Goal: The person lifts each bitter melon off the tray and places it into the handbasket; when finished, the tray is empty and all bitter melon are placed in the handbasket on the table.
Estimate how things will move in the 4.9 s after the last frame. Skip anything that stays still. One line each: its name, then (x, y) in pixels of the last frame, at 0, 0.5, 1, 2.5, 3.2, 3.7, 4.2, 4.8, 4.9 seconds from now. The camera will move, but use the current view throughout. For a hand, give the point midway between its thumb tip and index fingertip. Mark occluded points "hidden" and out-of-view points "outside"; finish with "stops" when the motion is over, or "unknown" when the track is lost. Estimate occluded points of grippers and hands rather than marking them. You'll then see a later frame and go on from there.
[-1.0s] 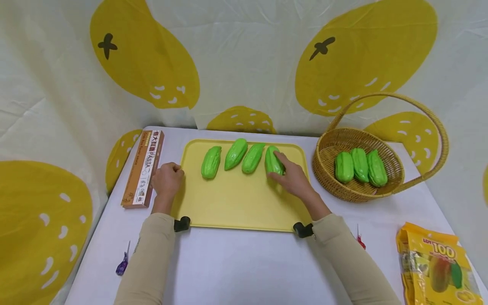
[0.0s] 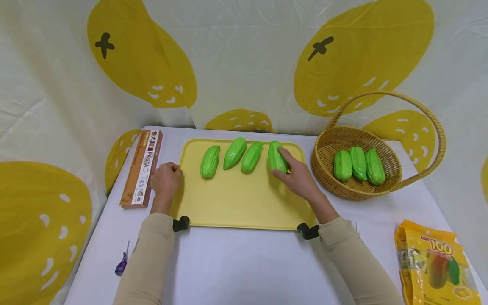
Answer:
green bitter melon: (277, 158) (287, 156) (303, 149) (333, 151) (336, 156) (334, 159) (332, 161) stops
right hand: (281, 159) (291, 156) (309, 150) (340, 149) (343, 153) (340, 156) (338, 158) (335, 160) (335, 160)

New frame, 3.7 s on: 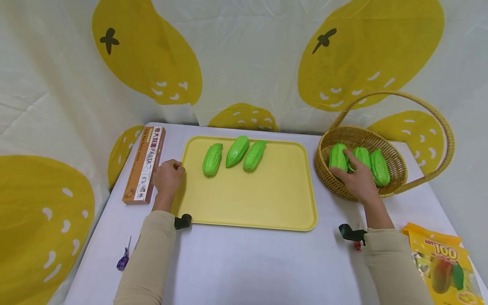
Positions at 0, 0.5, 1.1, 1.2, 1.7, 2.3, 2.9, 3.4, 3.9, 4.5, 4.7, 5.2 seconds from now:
right hand: (344, 156) (342, 158) (338, 161) (339, 161) (338, 162) (340, 160) (333, 159) (309, 163) (288, 161) (271, 157) (269, 157) (264, 154)

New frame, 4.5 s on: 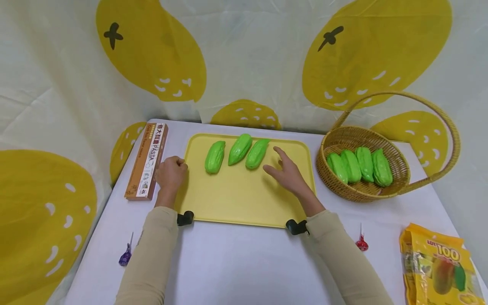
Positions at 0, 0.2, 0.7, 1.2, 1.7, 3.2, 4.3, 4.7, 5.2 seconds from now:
green bitter melon: (257, 154) (257, 154) (257, 154) (256, 153) (257, 153) (264, 153) (279, 150) (292, 150) (308, 151)
right hand: (274, 156) (272, 156) (267, 152) (263, 152) (261, 153) (270, 156) (285, 152) (298, 153) (314, 154)

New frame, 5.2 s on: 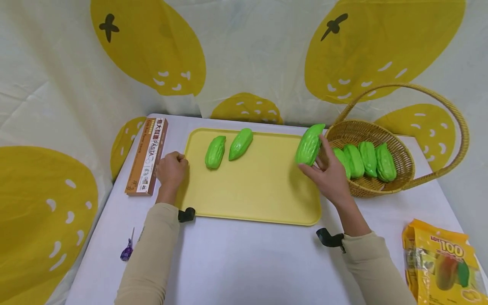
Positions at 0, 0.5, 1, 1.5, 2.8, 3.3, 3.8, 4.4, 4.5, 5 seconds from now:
green bitter melon: (310, 146) (332, 147) (356, 152) (369, 155) (379, 157) (380, 157) (382, 158) stops
right hand: (316, 149) (340, 151) (365, 155) (376, 157) (389, 162) (390, 161) (395, 160) (387, 157) (385, 157) (357, 159)

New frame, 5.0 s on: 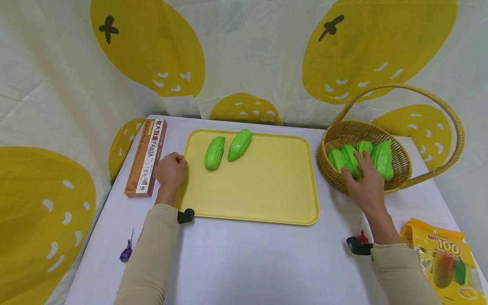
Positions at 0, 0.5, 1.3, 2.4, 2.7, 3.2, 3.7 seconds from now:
right hand: (355, 159) (328, 158) (266, 159) (242, 143) unknown

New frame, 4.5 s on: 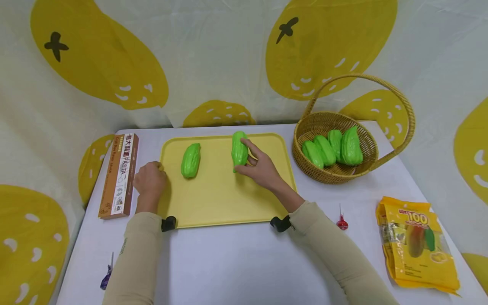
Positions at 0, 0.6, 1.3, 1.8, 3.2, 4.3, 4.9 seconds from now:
green bitter melon: hidden (282, 137) (337, 140) (335, 142) (327, 144) stops

